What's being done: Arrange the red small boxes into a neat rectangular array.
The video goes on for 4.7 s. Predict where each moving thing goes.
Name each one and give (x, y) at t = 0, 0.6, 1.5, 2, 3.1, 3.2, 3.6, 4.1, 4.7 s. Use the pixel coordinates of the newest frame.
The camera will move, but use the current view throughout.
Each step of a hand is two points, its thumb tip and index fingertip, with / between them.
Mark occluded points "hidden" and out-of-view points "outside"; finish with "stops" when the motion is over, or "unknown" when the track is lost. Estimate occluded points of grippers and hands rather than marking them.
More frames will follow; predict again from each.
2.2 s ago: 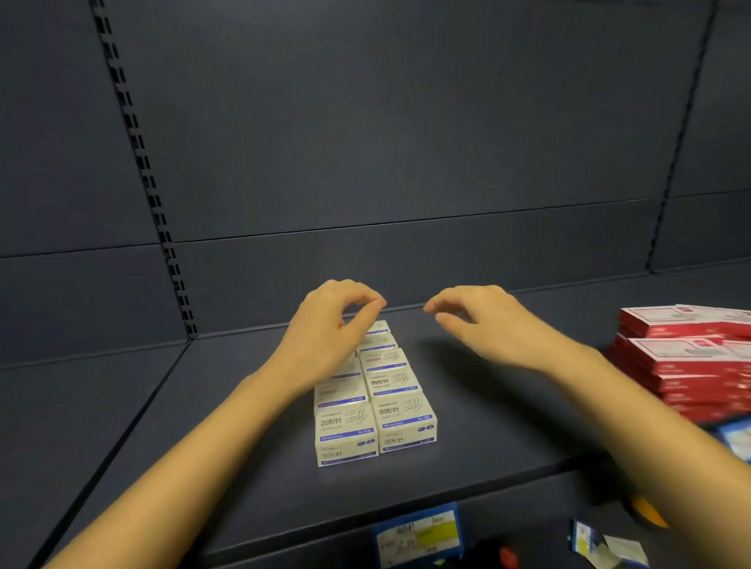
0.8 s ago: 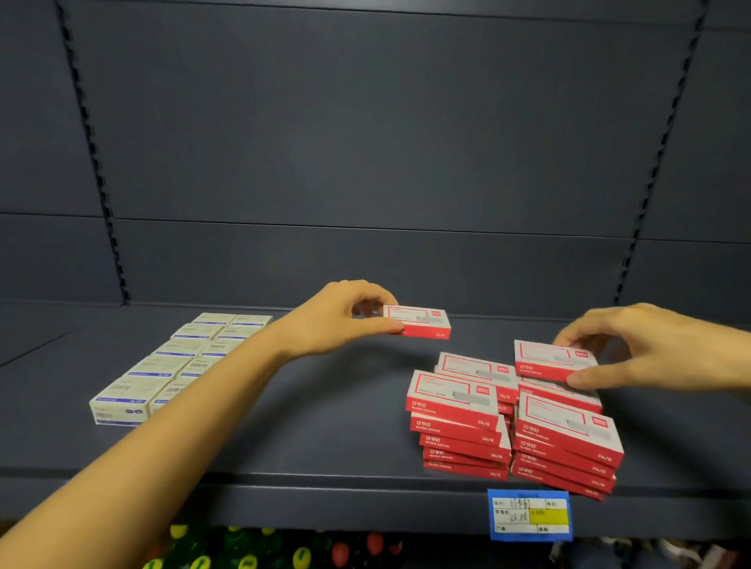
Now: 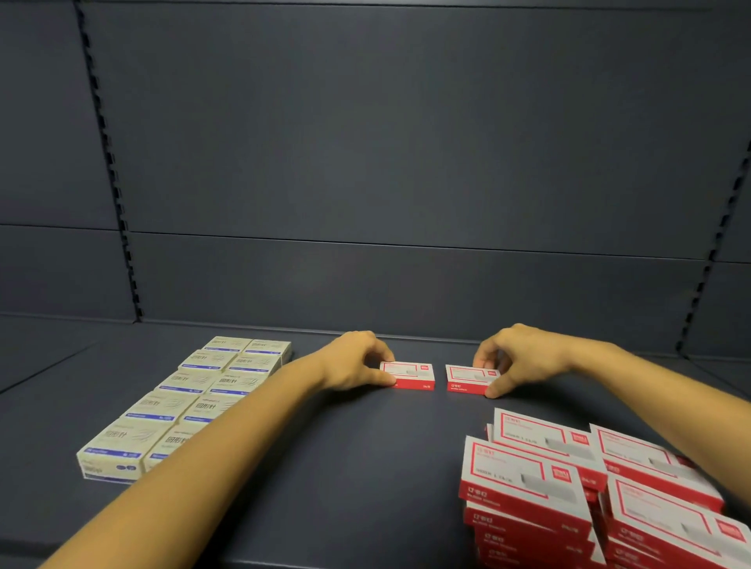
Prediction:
small red and white box: (407, 374) (420, 385) (420, 385) (420, 385) (420, 385) (420, 385) hidden hidden hidden
small red and white box: (524, 483) (524, 483) (410, 358) (414, 363) stops
small red and white box: (546, 440) (546, 440) (542, 441) (484, 360) (472, 373) stops
small red and white box: (524, 528) (524, 528) (524, 528) (524, 528) (524, 528) (529, 503) (423, 413) (416, 397) (417, 395)
small red and white box: hidden hidden hidden (539, 456) (539, 456) (539, 456) (537, 461) (494, 392) (474, 403)
left hand: (395, 376)/(396, 362) (447, 365)/(451, 360) (396, 365)/(401, 345) (404, 364)/(401, 351) (493, 525)/(494, 460) (495, 522)/(498, 470) (400, 431)/(400, 393) (404, 401)/(397, 377) (404, 403)/(399, 387)
right hand: (484, 392)/(473, 370) (503, 374)/(488, 363) (578, 495)/(571, 446) (492, 372)/(493, 347) (557, 451)/(532, 428) (560, 460)/(536, 434) (563, 504)/(554, 461) (504, 403)/(503, 375) (480, 407)/(482, 381)

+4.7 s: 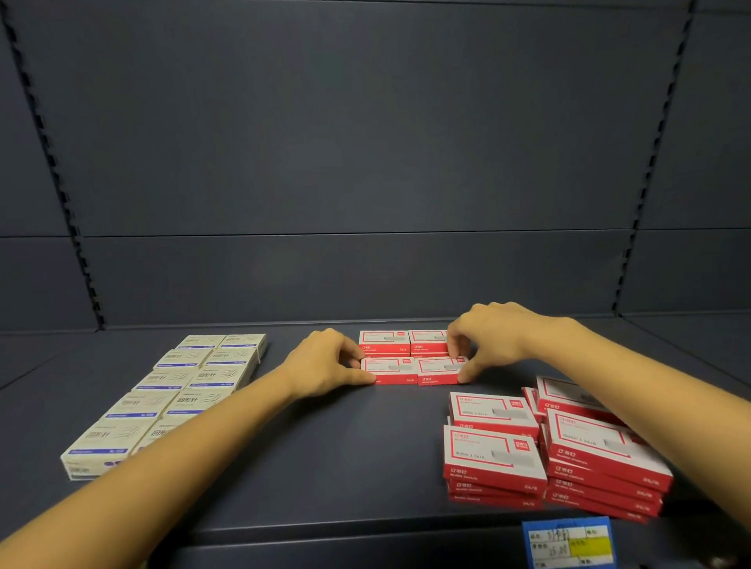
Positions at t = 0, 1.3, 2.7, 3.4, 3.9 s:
small red and white box: (493, 456) (395, 368) (389, 359) stops
small red and white box: (492, 412) (488, 412) (446, 361) stops
small red and white box: (494, 490) (494, 490) (494, 490) (394, 426) (393, 404)
small red and white box: hidden (487, 431) (487, 431) (486, 429) (464, 392)
left hand: (378, 377)/(373, 364) (382, 380)/(382, 349) (470, 491)/(448, 428) (377, 436)/(367, 404) (380, 413)/(373, 394)
right hand: (446, 373)/(447, 351) (497, 432)/(495, 403) (466, 366)/(457, 351) (487, 448)/(482, 415) (460, 401)/(457, 375)

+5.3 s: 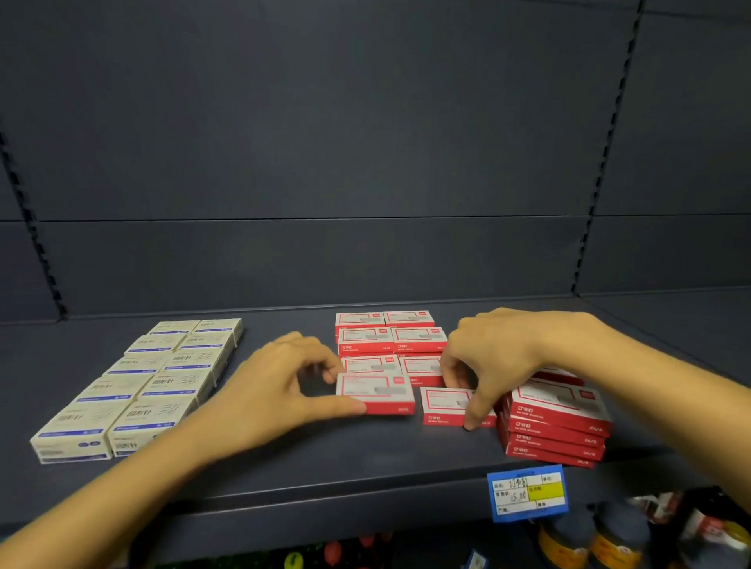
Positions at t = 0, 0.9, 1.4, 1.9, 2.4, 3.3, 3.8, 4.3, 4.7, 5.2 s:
small red and white box: (375, 392) (373, 359) (377, 359) stops
small red and white box: (454, 405) (432, 359) (449, 358) stops
small red and white box: (560, 402) (560, 402) (560, 402) (561, 401) (388, 396) (376, 404) (383, 408) (392, 413) stops
small red and white box: (561, 375) (561, 375) (556, 358) (577, 337) (501, 351) (461, 405) stops
small red and white box: (556, 433) (556, 433) (556, 433) (556, 433) (556, 433) (556, 433) (556, 433) (547, 404) (385, 376) (375, 390)
small red and white box: hidden hidden hidden (542, 376) (542, 376) (535, 373) (531, 372) (561, 358) (494, 354) (447, 386)
left hand: (370, 413)/(345, 384) (362, 351)/(344, 340) (456, 377)/(454, 370) (539, 408)/(534, 370) (374, 405)/(375, 375) (364, 410)/(353, 391) (481, 409)/(468, 376) (530, 417)/(516, 376) (371, 396)/(371, 358) (361, 411)/(356, 378)
right hand: (456, 424)/(454, 390) (429, 365)/(422, 338) (556, 380)/(530, 354) (555, 351)/(544, 327) (487, 362)/(472, 333) (455, 379)/(444, 359) (546, 396)/(523, 369) (580, 381)/(541, 352) (501, 373)/(474, 337) (453, 396)/(432, 358)

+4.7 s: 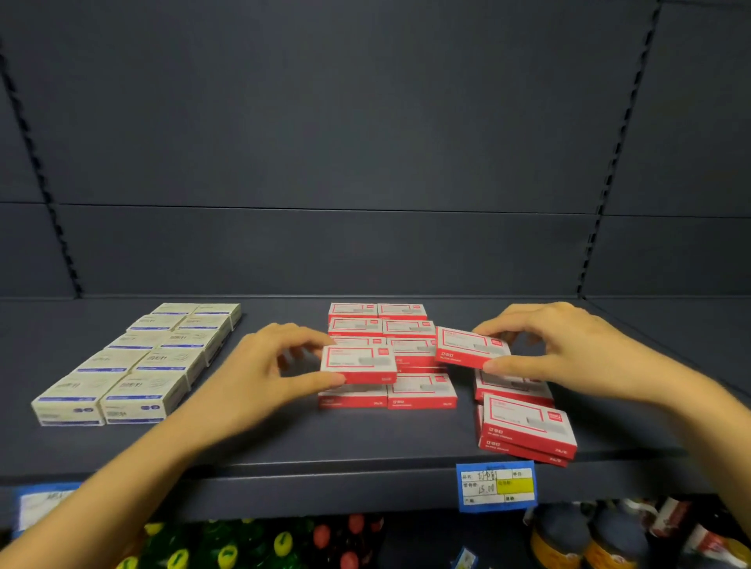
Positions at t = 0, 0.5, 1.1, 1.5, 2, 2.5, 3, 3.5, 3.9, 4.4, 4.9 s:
small red and white box: (358, 363) (351, 376) stops
small red and white box: (472, 347) (427, 378) stops
small red and white box: (528, 424) (528, 424) (528, 424) (530, 424) (400, 395) (347, 418) (358, 414) (355, 434) stops
small red and white box: (513, 386) (511, 385) (509, 383) (539, 365) (506, 367) (432, 424) (429, 434) stops
small red and white box: (523, 454) (523, 454) (523, 454) (523, 454) (523, 454) (523, 454) (523, 454) (527, 433) (516, 400) (349, 411) (354, 403)
small red and white box: hidden hidden hidden (517, 395) (517, 395) (517, 395) (517, 395) (535, 389) (548, 360) (437, 400) (431, 401)
left hand: (347, 382)/(350, 346) (339, 397)/(337, 364) (385, 386)/(378, 354) (518, 434)/(514, 378) (391, 422)/(383, 375) (336, 443)/(332, 420) (370, 435)/(356, 402) (522, 443)/(508, 383) (515, 424)/(500, 373) (344, 439)/(340, 393) (362, 426)/(349, 378)
right hand: (478, 366)/(457, 330) (430, 388)/(415, 350) (526, 402)/(505, 375) (559, 382)/(527, 359) (530, 387)/(492, 347) (437, 439)/(425, 403) (508, 391)/(488, 369) (559, 404)/(528, 370) (577, 388)/(543, 343) (465, 413)/(437, 374) (457, 422)/(436, 375)

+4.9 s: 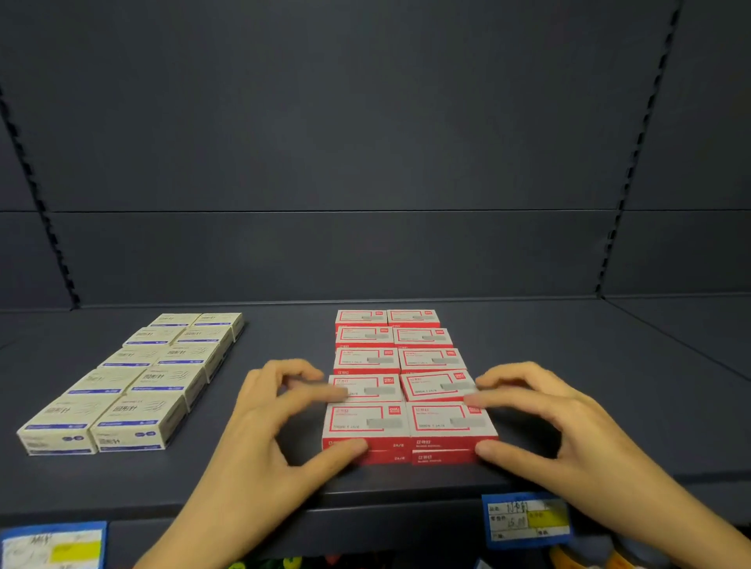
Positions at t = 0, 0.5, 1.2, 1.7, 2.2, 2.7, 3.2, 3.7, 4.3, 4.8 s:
small red and white box: (361, 317) (361, 317) (361, 317) (361, 317) (361, 317) (361, 317) (367, 320) (366, 322) (409, 324) (420, 325)
small red and white box: (413, 317) (413, 317) (413, 317) (413, 317) (413, 317) (413, 317) (415, 321) (416, 321) (459, 323) (473, 324)
small red and white box: (364, 336) (364, 336) (364, 336) (364, 336) (364, 336) (364, 336) (368, 336) (368, 336) (413, 340) (427, 341)
small red and white box: (422, 337) (422, 337) (422, 337) (422, 337) (422, 337) (422, 337) (422, 338) (422, 337) (467, 339) (485, 341)
small red and white box: (366, 359) (366, 359) (366, 359) (368, 354) (368, 353) (368, 353) (367, 355) (369, 355) (418, 358) (435, 360)
small red and white box: (431, 359) (431, 359) (431, 359) (427, 354) (429, 354) (429, 354) (429, 356) (427, 355) (477, 358) (498, 361)
small red and white box: (367, 387) (367, 387) (367, 387) (368, 376) (367, 378) (367, 378) (364, 379) (368, 380) (423, 382) (442, 385)
small red and white box: (438, 385) (438, 385) (438, 385) (436, 377) (437, 378) (437, 378) (436, 381) (434, 380) (488, 381) (514, 385)
small red and white box: (375, 459) (375, 459) (375, 459) (369, 444) (366, 443) (366, 443) (365, 446) (366, 445) (426, 449) (450, 448)
small red and white box: (446, 458) (446, 458) (446, 458) (446, 443) (448, 442) (448, 442) (448, 446) (448, 446) (507, 447) (534, 448)
small red and white box: (366, 426) (364, 425) (364, 425) (371, 411) (367, 413) (367, 413) (364, 414) (366, 414) (427, 419) (453, 420)
small red and white box: (452, 425) (448, 424) (448, 424) (444, 412) (449, 413) (449, 413) (449, 416) (448, 416) (507, 417) (534, 415)
left hand: (376, 456)/(360, 399) (349, 350)/(387, 362) (349, 341)/(369, 370) (345, 338)/(380, 342) (342, 309)/(384, 331) (333, 286)/(357, 311) (339, 292)/(362, 320) (342, 314)/(368, 336) (380, 316)/(414, 341) (395, 297)/(427, 315)
right hand: (484, 452)/(456, 394) (462, 356)/(432, 357) (456, 342)/(432, 362) (454, 342)/(425, 353) (451, 304)/(425, 326) (439, 280)/(426, 302) (439, 292)/(419, 330) (436, 320)/(417, 332) (486, 320)/(462, 346) (516, 282)/(496, 296)

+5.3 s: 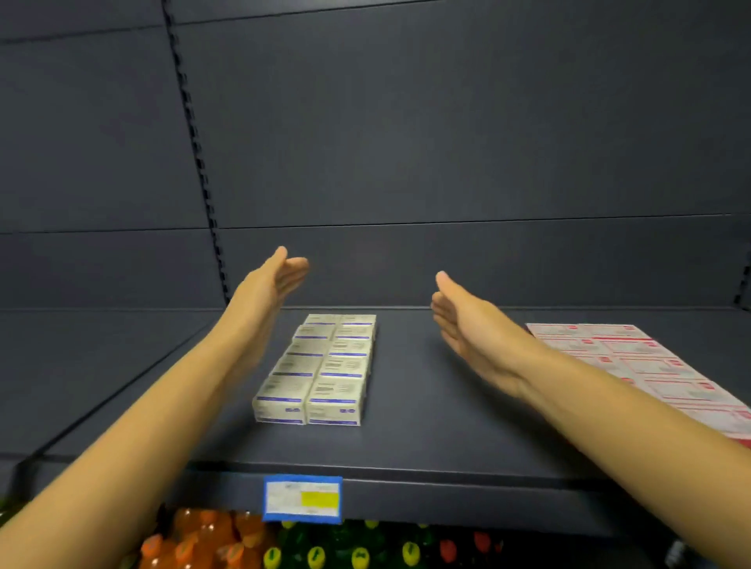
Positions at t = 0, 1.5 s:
left hand: (286, 253)/(311, 261) (285, 309)/(301, 320)
right hand: (433, 274)/(431, 290) (401, 313)/(383, 327)

